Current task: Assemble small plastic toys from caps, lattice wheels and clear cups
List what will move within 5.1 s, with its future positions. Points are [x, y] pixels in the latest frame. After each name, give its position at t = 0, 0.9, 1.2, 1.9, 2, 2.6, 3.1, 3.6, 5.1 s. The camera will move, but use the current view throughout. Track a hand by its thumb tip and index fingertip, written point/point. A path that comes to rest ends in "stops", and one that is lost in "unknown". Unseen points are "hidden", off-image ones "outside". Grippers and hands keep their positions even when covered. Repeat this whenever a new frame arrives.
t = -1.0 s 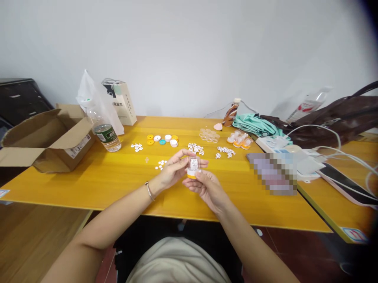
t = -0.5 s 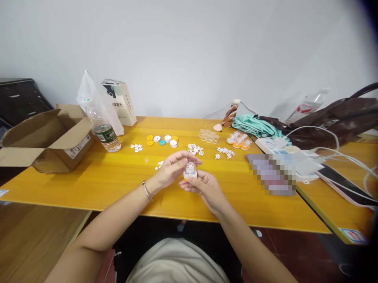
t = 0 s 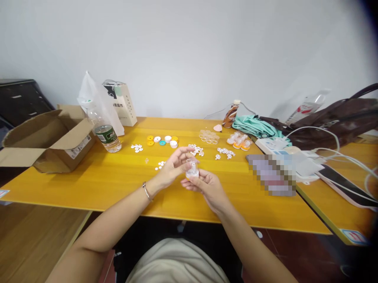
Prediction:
small plastic toy with clear cup and orange cap base: [192, 169] [195, 168] [195, 167] [192, 173] [195, 169] [193, 164] [193, 163] [193, 163] [256, 143]
left hand: [189, 161]/[195, 149] [190, 162]/[196, 150] [191, 162]/[195, 150] [196, 170]/[201, 170] [197, 174]/[204, 169] [197, 171]/[199, 167] [197, 171]/[199, 166] [197, 171]/[200, 167] [200, 174]/[202, 158]
right hand: [189, 176]/[186, 174] [192, 174]/[188, 173] [191, 174]/[188, 172] [193, 174]/[188, 179] [195, 172]/[188, 177] [197, 167]/[191, 166] [200, 165]/[194, 166] [198, 165]/[193, 165] [254, 135]/[258, 135]

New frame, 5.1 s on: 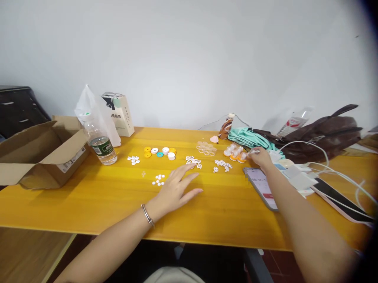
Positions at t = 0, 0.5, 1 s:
left hand: [199, 191]/[201, 174] [198, 189]/[200, 174] [192, 185]/[199, 180]
right hand: [249, 149]/[253, 148] [247, 141]/[248, 138] unknown

